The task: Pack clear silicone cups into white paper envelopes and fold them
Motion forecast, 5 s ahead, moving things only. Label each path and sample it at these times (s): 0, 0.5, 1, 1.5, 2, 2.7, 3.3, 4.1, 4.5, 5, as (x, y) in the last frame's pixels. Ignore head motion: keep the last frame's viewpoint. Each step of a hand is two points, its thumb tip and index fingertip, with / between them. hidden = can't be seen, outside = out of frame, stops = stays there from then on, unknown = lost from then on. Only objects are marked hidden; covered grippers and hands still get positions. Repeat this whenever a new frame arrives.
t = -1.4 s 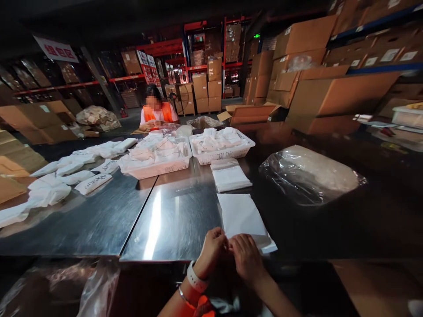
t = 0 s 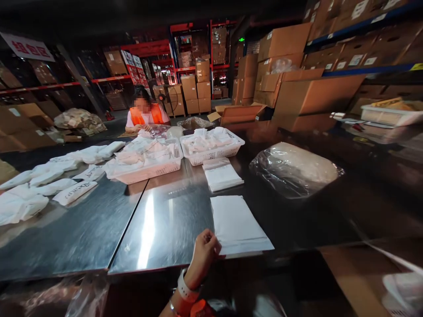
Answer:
white paper envelope: (238, 225) (238, 226) (236, 234) (232, 234) (232, 236) (227, 227) (226, 228) (222, 225) (218, 221) (190, 212)
left hand: (219, 237)/(215, 243) (214, 227)/(228, 220) (224, 243)/(236, 239) (224, 250)/(233, 241) (216, 255)/(226, 245) (209, 228)/(212, 240) (206, 229)/(207, 239) (234, 253)/(241, 227) (215, 243)/(217, 218) (181, 192)/(192, 191)

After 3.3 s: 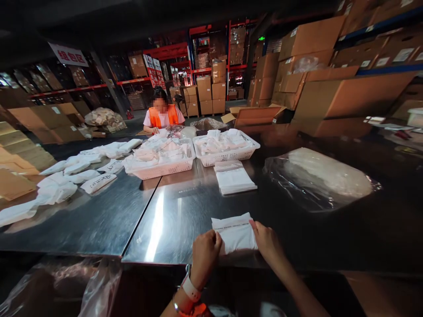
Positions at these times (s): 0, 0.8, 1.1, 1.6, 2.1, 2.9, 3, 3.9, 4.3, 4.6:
white paper envelope: (235, 234) (231, 230) (227, 226) (200, 213) hidden hidden hidden hidden hidden hidden
clear plastic bag of silicone cups: (321, 180) (321, 180) (321, 180) (321, 180) (321, 180) (318, 180) (319, 186) (318, 191) (315, 197) (317, 196)
left hand: (214, 233)/(215, 242) (243, 262)/(252, 235) (222, 248)/(226, 223) (192, 192)/(202, 193) (206, 166)/(212, 166) (229, 186)/(232, 187) (230, 186)/(232, 188) (229, 185)/(233, 185) (229, 184)/(232, 185) (224, 181)/(226, 184)
right hand: (252, 223)/(253, 232) (245, 230)/(240, 219) (242, 245)/(240, 227) unknown

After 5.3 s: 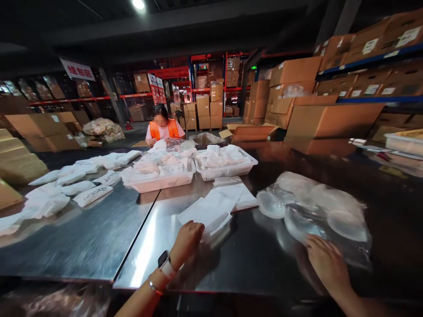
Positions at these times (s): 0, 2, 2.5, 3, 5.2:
white paper envelope: (202, 219) (234, 254) (239, 254) (240, 255) (239, 249)
left hand: (198, 230)/(202, 235) (213, 270)/(219, 272) (215, 269)/(222, 273) (216, 270)/(224, 272) (222, 272)/(224, 265)

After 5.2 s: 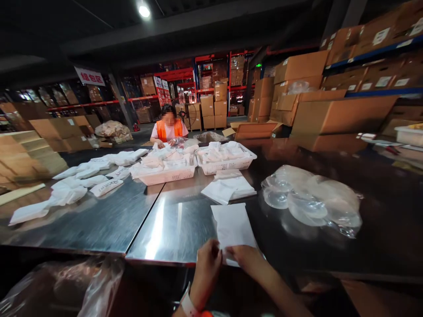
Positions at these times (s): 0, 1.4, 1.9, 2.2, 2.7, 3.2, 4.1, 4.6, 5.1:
white paper envelope: (235, 232) (234, 237) (239, 244) (240, 245) (245, 244) (244, 243) (245, 242) (242, 238) (238, 229)
left hand: (218, 250)/(221, 245) (218, 246)/(212, 257) (221, 252)/(217, 261) (201, 251)/(205, 237) (246, 234)/(251, 223) (247, 233)/(250, 222) (235, 256)/(242, 255) (231, 256)/(233, 255) (224, 223)/(222, 237)

